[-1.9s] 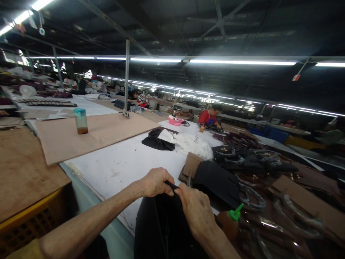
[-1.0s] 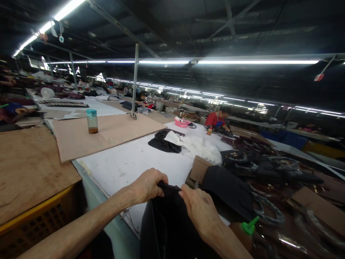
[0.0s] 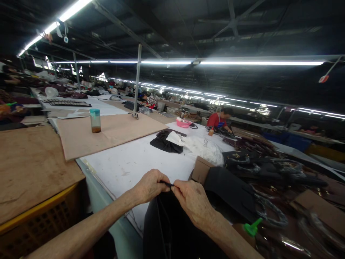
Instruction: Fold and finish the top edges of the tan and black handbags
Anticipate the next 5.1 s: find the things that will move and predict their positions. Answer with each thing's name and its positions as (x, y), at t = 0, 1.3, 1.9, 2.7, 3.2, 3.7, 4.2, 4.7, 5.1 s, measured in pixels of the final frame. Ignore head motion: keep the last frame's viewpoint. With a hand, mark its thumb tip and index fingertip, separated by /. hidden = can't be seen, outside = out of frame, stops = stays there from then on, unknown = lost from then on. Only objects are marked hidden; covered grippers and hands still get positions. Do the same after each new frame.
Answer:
black handbag: (174, 226) (179, 216) (174, 214) (175, 218) (175, 221) (172, 216) stops
left hand: (167, 191)/(170, 195) (161, 199)/(160, 194) (162, 183)/(166, 183) (184, 192)/(185, 192) (183, 192)/(186, 193) (159, 195)/(166, 182) (158, 188)/(164, 184) (155, 189)/(161, 186) (156, 189)/(160, 188)
right hand: (175, 187)/(178, 196) (204, 191)/(208, 201) (200, 193)/(205, 204) (200, 196)/(205, 207) (190, 192)/(194, 202) (185, 188)/(188, 196) (181, 194)/(184, 192) (183, 190)/(184, 191) (183, 190)/(184, 190)

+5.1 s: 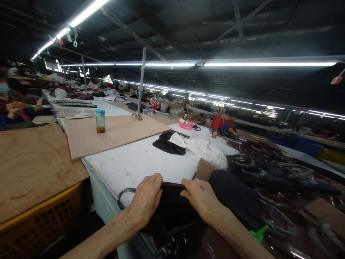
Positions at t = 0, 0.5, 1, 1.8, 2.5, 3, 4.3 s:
black handbag: (172, 219) (175, 222) (176, 221) (175, 221) (166, 218) (164, 221) (167, 226)
left hand: (158, 190)/(161, 190) (167, 189)/(173, 191) (167, 189)/(172, 190) (165, 187)/(168, 187) (151, 192)/(155, 192) (153, 191)/(156, 192) (153, 194)/(156, 194)
right hand: (185, 193)/(186, 193) (183, 192)/(185, 191) (182, 190)/(186, 195) (173, 185)/(179, 194) (170, 184)/(176, 193) (158, 187)/(164, 195) (154, 201)/(155, 198)

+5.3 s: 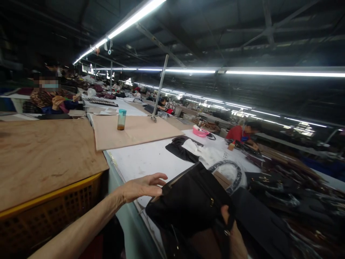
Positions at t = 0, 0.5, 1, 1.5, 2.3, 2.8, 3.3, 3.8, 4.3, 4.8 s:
black handbag: (189, 209) (194, 209) (188, 232) (190, 229) (185, 229) (182, 224) (183, 224) (181, 225) (188, 227) (183, 226)
left hand: (162, 195)/(170, 181) (159, 198)/(173, 185) (159, 190)/(177, 185) (173, 207)/(184, 198) (185, 195)/(183, 200) (183, 190)/(182, 193) (181, 188)/(182, 192) (182, 188)/(182, 193) (166, 202)/(176, 187) (164, 188)/(179, 188)

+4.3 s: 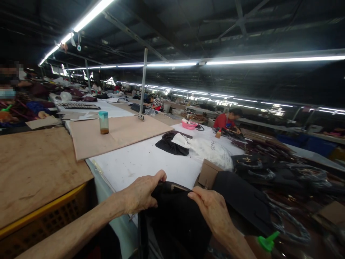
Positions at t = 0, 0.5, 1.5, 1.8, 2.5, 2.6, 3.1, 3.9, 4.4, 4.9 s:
left hand: (152, 203)/(162, 184) (148, 188)/(164, 186) (163, 186)/(163, 189) (163, 185)/(163, 189) (168, 195)/(168, 192) (169, 196)/(167, 193) (168, 187)/(167, 192) (166, 186)/(166, 189) (167, 187)/(173, 181) (169, 185)/(171, 179)
right hand: (190, 191)/(194, 204) (192, 195)/(197, 207) (187, 194)/(188, 199) (182, 190)/(184, 195) (182, 193)/(183, 197) (182, 193)/(183, 197) (182, 194)/(183, 192) (182, 189)/(183, 198) (176, 188)/(176, 195) (207, 202)/(205, 210)

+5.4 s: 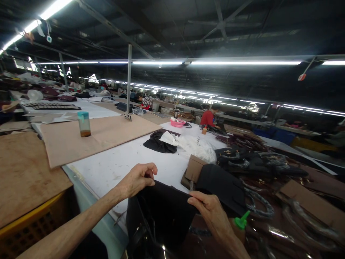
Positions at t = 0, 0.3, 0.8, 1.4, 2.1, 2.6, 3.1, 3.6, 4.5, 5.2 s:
black handbag: (161, 219) (160, 220) (153, 222) (160, 213) (155, 220) (155, 219) (158, 218) stops
left hand: (153, 184)/(155, 177) (153, 184)/(154, 178) (151, 185)/(156, 171) (127, 183)/(139, 175) (135, 199)/(138, 190) (141, 189)/(144, 183) (142, 191)/(151, 187) (145, 188)/(147, 195) (140, 183)/(146, 178) (143, 183)/(148, 183)
right hand: (189, 197)/(186, 201) (194, 205)/(191, 200) (156, 186)/(154, 180) (181, 193)/(182, 194) (159, 192)/(151, 182) (151, 189)/(150, 193) (155, 191)/(154, 195) (156, 183)/(155, 190) (155, 178)/(156, 182) (156, 178)/(157, 184)

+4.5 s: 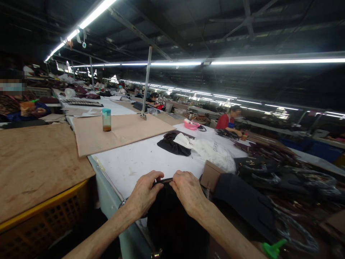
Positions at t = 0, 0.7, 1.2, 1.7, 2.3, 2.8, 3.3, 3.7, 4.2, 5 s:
black handbag: (177, 223) (178, 224) (180, 224) (186, 224) (186, 226) (185, 226) (184, 227) (185, 227) (181, 224) (189, 229)
left hand: (159, 184)/(165, 180) (162, 184)/(166, 185) (170, 184)/(169, 190) (169, 184)/(166, 193) (167, 193)/(170, 192) (162, 189)/(165, 190) (169, 187)/(170, 188) (172, 186)/(171, 191) (178, 185)/(175, 190) (175, 187)/(170, 194)
right hand: (174, 181)/(174, 186) (175, 182)/(175, 187) (176, 183)/(177, 187) (191, 192)/(187, 184) (187, 190)/(192, 193) (186, 186)/(192, 194) (184, 184)/(188, 191) (185, 186)/(189, 194) (199, 210)/(197, 193) (193, 197)/(197, 191)

